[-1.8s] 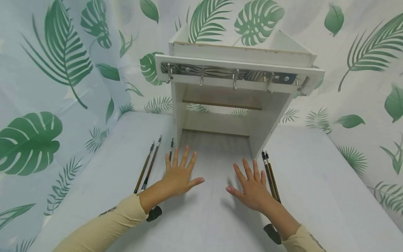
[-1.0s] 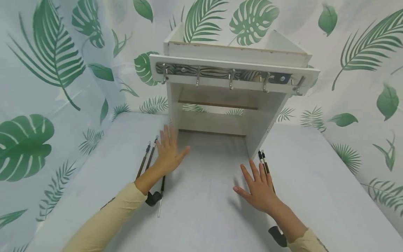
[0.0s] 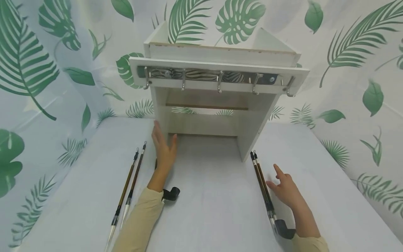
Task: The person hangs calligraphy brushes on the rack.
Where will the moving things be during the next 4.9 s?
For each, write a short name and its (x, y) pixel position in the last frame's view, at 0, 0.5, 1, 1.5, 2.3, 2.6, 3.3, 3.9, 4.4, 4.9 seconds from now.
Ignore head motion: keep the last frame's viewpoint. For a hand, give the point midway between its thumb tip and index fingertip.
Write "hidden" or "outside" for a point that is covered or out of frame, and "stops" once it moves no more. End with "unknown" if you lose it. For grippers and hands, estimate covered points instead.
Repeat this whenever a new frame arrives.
reddish-brown calligraphy brush: (266, 188) (266, 188) (262, 179) (263, 181) (268, 176) (272, 173) (281, 147) (280, 140) (283, 144) (285, 148)
right hand: (277, 173) (272, 176) (270, 182) (271, 182) (276, 177) (280, 171) (290, 146) (287, 145) (292, 150) (294, 152)

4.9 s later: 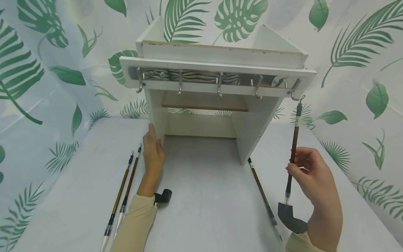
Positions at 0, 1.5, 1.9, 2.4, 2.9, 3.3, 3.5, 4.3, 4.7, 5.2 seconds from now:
reddish-brown calligraphy brush: (292, 160) (290, 160) (288, 160) (283, 158) (276, 155) (271, 135) stops
right hand: (297, 157) (295, 157) (293, 156) (287, 155) (280, 153) (280, 152) (280, 153) (274, 164) (270, 173) (266, 180)

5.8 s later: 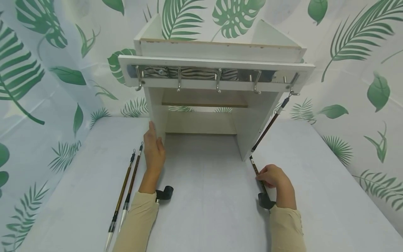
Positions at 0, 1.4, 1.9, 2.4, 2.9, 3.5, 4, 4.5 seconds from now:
dark brown calligraphy brush: (263, 185) (273, 172) (276, 164) (284, 153) (290, 146) (291, 146) (289, 143) (277, 142)
right hand: (265, 178) (277, 163) (282, 155) (292, 147) (298, 143) (299, 142) (296, 141) (285, 140)

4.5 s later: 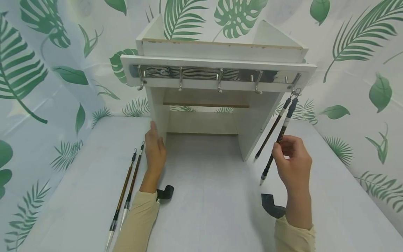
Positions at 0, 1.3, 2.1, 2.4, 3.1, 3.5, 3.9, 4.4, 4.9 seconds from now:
dark brown calligraphy brush: (278, 141) (258, 143) (255, 144) (254, 144) (253, 144) (251, 143) (247, 141) (244, 139) (237, 131)
right hand: (286, 141) (266, 142) (263, 141) (263, 141) (262, 141) (260, 142) (255, 141) (254, 141) (251, 140)

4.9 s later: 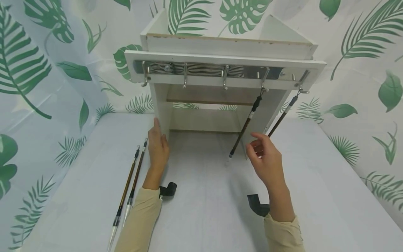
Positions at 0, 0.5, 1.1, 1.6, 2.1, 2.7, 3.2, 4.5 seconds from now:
left hand: (167, 126) (168, 126) (167, 126) (168, 127) (168, 127) (161, 127) (143, 142) (139, 172)
right hand: (256, 139) (266, 137) (296, 129) (284, 123) (267, 122) (266, 121) (273, 121) (272, 120)

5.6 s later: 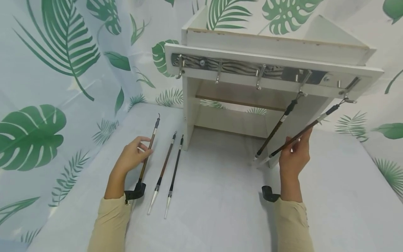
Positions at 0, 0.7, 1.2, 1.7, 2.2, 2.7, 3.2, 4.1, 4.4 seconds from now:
light brown calligraphy brush: (146, 160) (154, 146) (165, 134) (166, 133) (166, 135) (168, 136) stops
left hand: (159, 145) (165, 133) (174, 124) (174, 126) (179, 128) (179, 129) stops

